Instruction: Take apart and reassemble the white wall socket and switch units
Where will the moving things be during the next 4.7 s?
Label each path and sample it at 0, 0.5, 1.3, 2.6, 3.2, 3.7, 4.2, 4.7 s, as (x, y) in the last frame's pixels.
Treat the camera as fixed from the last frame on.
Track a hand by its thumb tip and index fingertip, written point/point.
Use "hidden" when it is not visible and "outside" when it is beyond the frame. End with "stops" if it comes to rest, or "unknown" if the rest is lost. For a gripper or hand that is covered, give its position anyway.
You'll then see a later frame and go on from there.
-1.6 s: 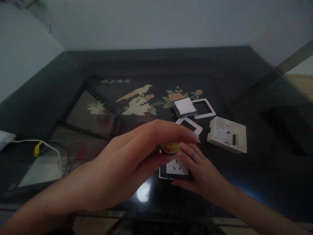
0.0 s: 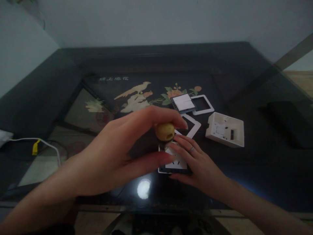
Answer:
yellow and black screwdriver: (165, 134) (162, 134) (160, 135) (168, 145) (164, 136) (165, 143) (163, 135) (163, 136)
left hand: (170, 151)/(186, 132) (162, 140)/(182, 120) (174, 144)/(180, 128) (167, 150)/(187, 138) (171, 145)/(180, 130) (178, 152)/(181, 135) (174, 142)/(179, 124) (175, 143)/(180, 123)
right hand: (171, 173)/(168, 145) (171, 174)/(168, 144) (171, 174)/(167, 145) (185, 177)/(176, 136) (184, 178)/(174, 140) stops

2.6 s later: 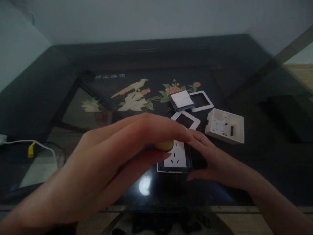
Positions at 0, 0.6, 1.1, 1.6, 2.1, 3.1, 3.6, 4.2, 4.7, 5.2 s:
yellow and black screwdriver: (165, 146) (160, 136) (162, 143) (159, 134) (160, 135) (162, 140) (161, 139) (131, 94) (147, 106) (155, 112)
left hand: (164, 150)/(185, 137) (168, 145)/(177, 129) (176, 152)/(179, 134) (171, 141)/(177, 123) (172, 143)/(178, 122) (171, 149)/(178, 129) (156, 144)/(187, 122) (131, 90)/(131, 90) (144, 109)/(147, 103) (150, 118)/(154, 109)
right hand: (185, 175)/(174, 134) (184, 176)/(173, 138) (184, 176)/(173, 139) (183, 176)/(172, 138) (183, 177)/(172, 139) (184, 176)/(172, 139) (184, 182)/(172, 139) (190, 146)/(183, 130) (193, 140)/(183, 131) (189, 140)/(181, 132)

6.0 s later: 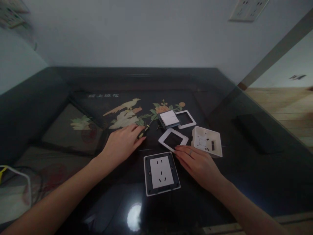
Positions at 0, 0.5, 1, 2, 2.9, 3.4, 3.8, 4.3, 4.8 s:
yellow and black screwdriver: (145, 129) (144, 129) (142, 129) (140, 133) stops
white socket cover frame: (173, 140) (185, 142) (186, 148) (182, 161) (169, 167) (161, 172) stops
left hand: (142, 137)/(143, 129) (139, 135)/(140, 128) (138, 135)/(137, 129) (166, 178)/(177, 144) (154, 183)/(161, 150) (149, 194)/(154, 155) (149, 194)/(155, 156) (150, 193)/(155, 154) (152, 194)/(155, 155)
right hand: (179, 155)/(174, 153) (205, 137)/(200, 136) (203, 134)/(202, 132) (192, 140)/(190, 139) (178, 186)/(170, 155) (172, 194)/(162, 152) stops

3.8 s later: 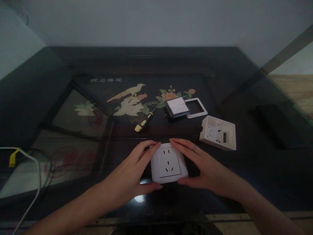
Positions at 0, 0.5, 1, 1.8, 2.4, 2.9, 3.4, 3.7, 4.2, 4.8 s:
white wall socket unit: (168, 163) (168, 162) (168, 162) (168, 163) (168, 164) (167, 162) (192, 153) (259, 101) (230, 109) (216, 112)
white socket cover frame: (168, 163) (168, 163) (168, 162) (168, 164) (167, 163) (167, 161) (192, 152) (261, 99) (232, 108) (218, 110)
open white mounting box: (219, 133) (219, 133) (219, 133) (219, 133) (219, 133) (219, 133) (219, 133) (219, 133) (220, 135) (175, 149)
left hand: (155, 181)/(162, 145) (155, 181)/(162, 143) (158, 182)/(162, 145) (159, 181)/(161, 144) (157, 169)/(161, 140) (155, 181)/(161, 140) (159, 153)/(161, 126) (193, 139)/(197, 118) (210, 149)/(218, 120) (163, 159)/(172, 134)
right hand: (179, 181)/(169, 143) (179, 181)/(169, 144) (178, 181)/(168, 143) (174, 180)/(169, 143) (183, 185)/(173, 135) (176, 188)/(168, 143) (190, 181)/(188, 125) (236, 120)/(258, 80) (231, 108)/(231, 100) (214, 123)/(215, 100)

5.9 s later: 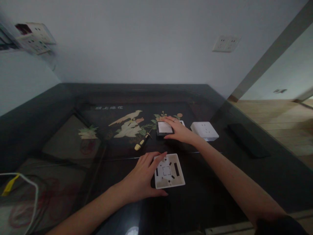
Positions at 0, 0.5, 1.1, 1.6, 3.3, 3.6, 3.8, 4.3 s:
yellow and black screwdriver: (144, 140) (144, 140) (144, 140) hidden hidden (171, 138) (174, 143) (168, 131)
gray and white switch module: (165, 129) (164, 129) (157, 154) (152, 148) (134, 147) (134, 147) (133, 147) (132, 145)
white switch rocker cap: hidden (165, 131) (160, 157) (158, 150) (140, 146) (139, 146) (138, 146) (135, 143)
left hand: (165, 197)/(168, 154) (167, 191)/(167, 152) (152, 154)/(152, 146) (156, 157)/(150, 142) (138, 147)/(134, 138) (136, 147)/(133, 138) (136, 147)/(132, 138) (135, 144)/(129, 137)
right hand: (164, 136)/(160, 121) (163, 137)/(157, 121) (160, 167)/(144, 136) (157, 143)/(156, 140) unknown

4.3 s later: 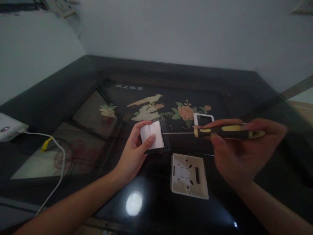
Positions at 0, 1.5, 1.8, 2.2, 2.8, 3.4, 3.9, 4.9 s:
yellow and black screwdriver: (215, 133) (201, 129) (209, 125) (188, 132) (186, 136) (183, 140) (183, 140) (213, 123)
gray and white switch module: (154, 136) (154, 135) (154, 134) (152, 134) (159, 142) (159, 138) (158, 136) (156, 135)
white switch rocker cap: (157, 134) (155, 132) (154, 131) (154, 131) (164, 141) (188, 124) (177, 117) (178, 119)
left hand: (157, 136)/(151, 125) (157, 134)/(151, 124) (156, 133)/(150, 122) (156, 132)/(150, 122) (164, 144)/(160, 129) (158, 138)/(153, 122) (157, 136)/(152, 121) (153, 131)/(152, 121)
right hand: (209, 136)/(245, 131) (200, 131)/(219, 125) (209, 126)/(231, 114) (184, 133)/(193, 131) (170, 156)/(169, 135) (185, 133)/(184, 120) (173, 120)/(172, 113) (205, 127)/(210, 120)

